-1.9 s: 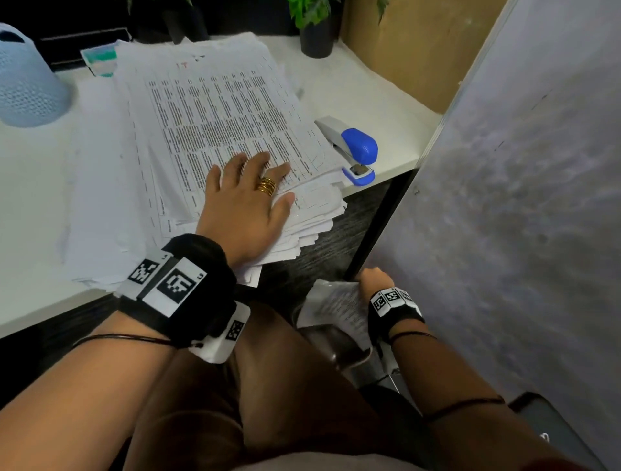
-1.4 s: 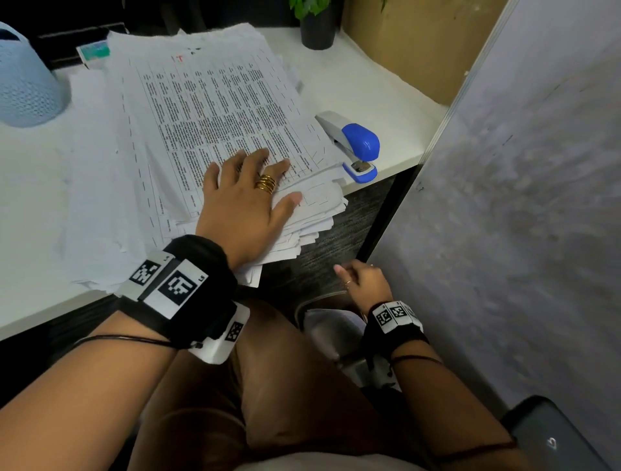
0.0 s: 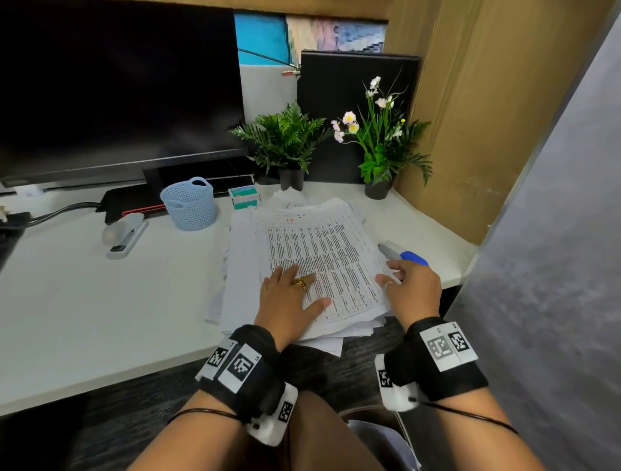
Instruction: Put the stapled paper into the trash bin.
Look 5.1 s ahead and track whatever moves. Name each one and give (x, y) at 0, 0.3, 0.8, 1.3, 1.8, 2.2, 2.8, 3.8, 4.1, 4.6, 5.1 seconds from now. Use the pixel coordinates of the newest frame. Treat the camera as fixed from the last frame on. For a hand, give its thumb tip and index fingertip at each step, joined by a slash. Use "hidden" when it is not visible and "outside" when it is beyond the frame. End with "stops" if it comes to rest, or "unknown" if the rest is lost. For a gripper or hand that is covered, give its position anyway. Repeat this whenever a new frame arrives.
blue and white stapler: (405, 255) (405, 255) (405, 255) (405, 255) (405, 255) (405, 255) (388, 257) (374, 230) (375, 234) (369, 233) (371, 236)
stapled printed sheets with red and black marks: (315, 260) (315, 261) (308, 243) (254, 254) (263, 234) (279, 294) (296, 318) (311, 334) (313, 334) (307, 343) (309, 345)
left hand: (329, 296)/(315, 268) (328, 294)/(310, 270) (324, 281)/(293, 226) (327, 197)/(312, 184) (194, 112)/(195, 118) (282, 210)/(248, 133) (296, 221)/(261, 231) (319, 240)/(287, 254) (324, 239)/(299, 251) (336, 245)/(314, 247) (335, 247)/(319, 255)
right hand: (381, 272)/(389, 260) (381, 273)/(385, 265) (365, 250)/(365, 236) (346, 219)/(348, 205) (323, 228)/(321, 215) (323, 240)/(315, 238) (382, 256)/(406, 248) (352, 236)/(355, 221) (358, 219)/(356, 217) (358, 208)/(356, 216) (367, 210)/(346, 217)

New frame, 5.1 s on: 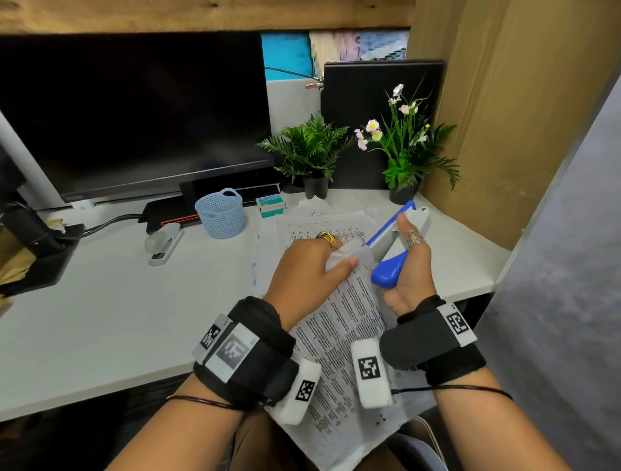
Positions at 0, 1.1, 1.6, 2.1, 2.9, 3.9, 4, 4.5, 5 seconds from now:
blue and white stapler: (396, 243) (399, 241) (404, 244) (421, 262) (439, 276) stops
stapled printed sheets with red and black marks: (337, 350) (352, 348) (360, 352) (360, 353) (344, 316) (410, 380) (420, 376) (423, 388) (410, 425)
left hand: (360, 254)/(345, 262) (386, 286)/(347, 288) (355, 276)/(327, 282) (346, 272)/(341, 277) (316, 256)/(315, 259) (430, 326)/(422, 317) (446, 317)/(427, 299) (404, 304)/(396, 284) (401, 298)/(393, 281)
right hand: (392, 217)/(370, 224) (386, 213)/(379, 220) (392, 215)/(391, 231) (421, 263)/(435, 267) (348, 266)/(348, 257) (456, 338)/(432, 324) (478, 351)/(466, 356) (491, 388)/(482, 387) (453, 423)/(447, 422)

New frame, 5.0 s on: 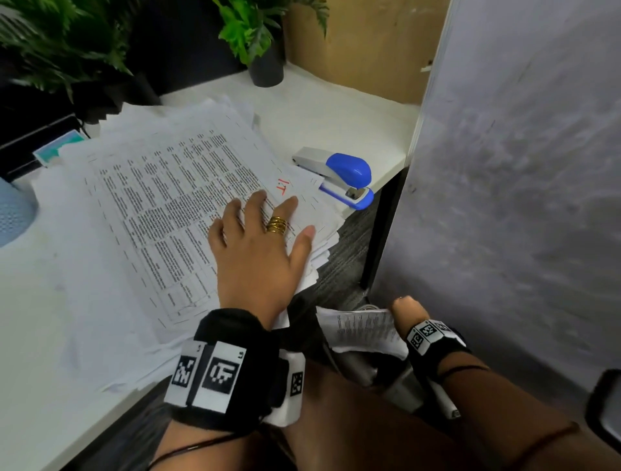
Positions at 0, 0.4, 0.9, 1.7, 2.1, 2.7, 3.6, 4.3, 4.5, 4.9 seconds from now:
blue and white stapler: (336, 177) (336, 177) (336, 177) (336, 177) (336, 177) (336, 177) (312, 157) (247, 73) (259, 125) (274, 138)
stapled printed sheets with red and black marks: (362, 331) (370, 347) stops
stapled printed sheets with red IT mark: (184, 212) (184, 212) (184, 212) (186, 218) (174, 225) (153, 190) (194, 274) (224, 300) (240, 305) (244, 293)
left hand: (305, 228)/(289, 204) (320, 232)/(288, 201) (309, 247)/(276, 222) (245, 295)/(229, 256) (202, 339)/(194, 275) (67, 270)/(28, 227) (28, 221)/(2, 192) (172, 222)/(123, 172) (210, 230)/(143, 169) (174, 237)/(127, 203)
right hand: (399, 310)/(393, 310) (357, 286)/(366, 284) (322, 203)/(325, 219) (280, 206)/(291, 170) (252, 222)/(263, 209) (278, 194)/(263, 170) (311, 160)/(329, 154) (201, 101)/(234, 51) (215, 155)/(240, 121) (236, 165)/(250, 141)

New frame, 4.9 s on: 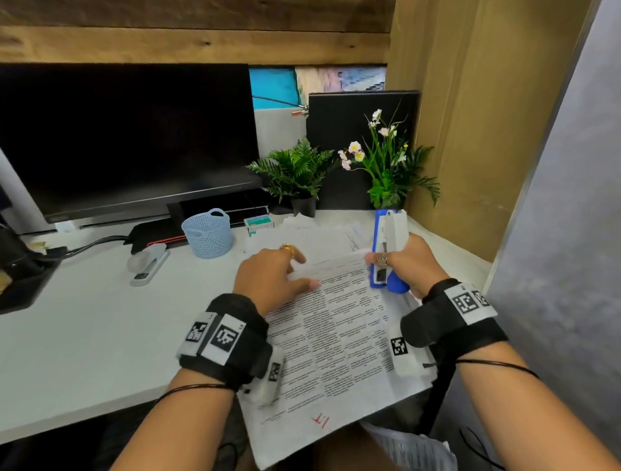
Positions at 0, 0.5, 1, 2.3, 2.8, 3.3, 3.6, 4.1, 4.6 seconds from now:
blue and white stapler: (390, 249) (383, 237) (328, 236) (343, 252) (354, 252) (352, 257) (342, 248) (411, 281) (432, 289)
stapled printed sheets with red IT mark: (330, 340) (331, 340) (335, 339) (337, 346) (331, 349) (332, 354) (322, 358) (330, 367) (324, 365)
left hand: (322, 277)/(305, 255) (282, 285)/(271, 284) (299, 278)/(298, 277) (337, 298)/(323, 279) (328, 292)/(323, 271) (350, 302)/(322, 283) (325, 297)/(317, 273) (314, 302)/(307, 289) (308, 295)/(303, 286)
right hand: (364, 256)/(376, 247) (364, 227)/(378, 223) (319, 206)/(321, 208) (324, 208)/(324, 237) (346, 203)/(338, 217) (346, 213)/(337, 240) (331, 206)/(326, 221) (402, 263)/(420, 273) (317, 294)/(313, 278)

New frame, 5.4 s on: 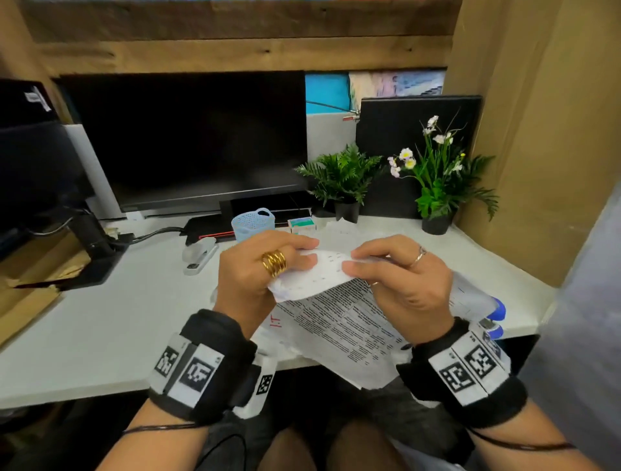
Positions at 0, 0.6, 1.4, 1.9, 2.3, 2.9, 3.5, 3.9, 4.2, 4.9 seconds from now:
stapled printed sheets with red IT mark: (354, 320) (401, 366) (481, 403) (466, 432) (431, 456) outside outside outside outside hidden
blank white stapled sheets: (344, 274) (344, 274) (344, 274) (344, 274) (344, 274) (344, 274) (344, 274) (344, 274) (344, 274) (349, 288)
left hand: (313, 259)/(313, 244) (358, 316)/(351, 305) (469, 339)/(455, 333) (441, 326)/(418, 309) (441, 329)/(416, 316) (434, 324)/(410, 310) (432, 324)/(408, 306) (441, 323)/(417, 308) (414, 339)/(388, 284) (394, 335)/(383, 302)
right hand: (362, 253)/(347, 257) (435, 302)/(434, 296) (520, 358)/(510, 342) (527, 421)/(516, 419) (476, 449)/(471, 447) outside/(449, 467) outside (449, 415)/(447, 413) (451, 321)/(444, 323) (423, 310)/(411, 307)

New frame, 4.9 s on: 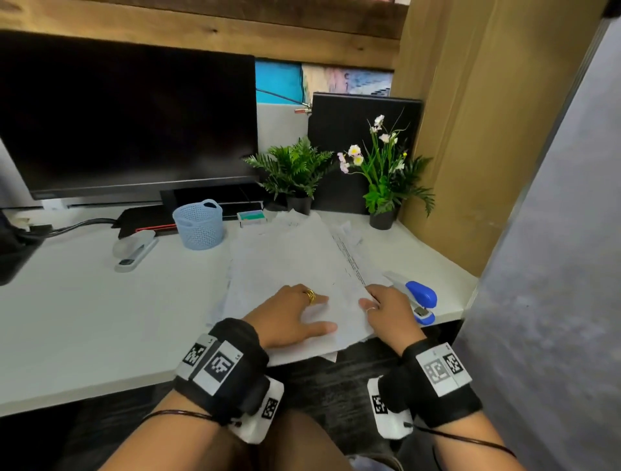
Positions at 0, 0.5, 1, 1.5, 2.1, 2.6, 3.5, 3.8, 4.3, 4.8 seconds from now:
blue and white stapler: (414, 296) (414, 296) (397, 286) (396, 242) (385, 237) (373, 253) (363, 264) (366, 264) (365, 263) (403, 294)
blank white stapled sheets: (296, 282) (311, 329) (307, 343) (303, 346) (304, 341) (308, 338) (306, 345) (309, 352) (313, 366) (321, 370)
left hand: (336, 326)/(328, 294) (287, 246)/(300, 239) (295, 257)/(299, 255) (319, 275)/(306, 270) (314, 259)/(300, 260) (342, 271)/(318, 270) (323, 299)/(300, 295) (338, 304)/(316, 299) (324, 314)/(311, 297) (318, 312)/(313, 296)
right hand: (365, 301)/(355, 298) (372, 293)/(354, 286) (397, 287)/(407, 287) (383, 228)/(384, 223) (377, 210)/(374, 211) (372, 211)/(362, 232) (353, 231)/(344, 236) (357, 225)/(353, 245) (351, 229)/(358, 240) (395, 278)/(410, 286)

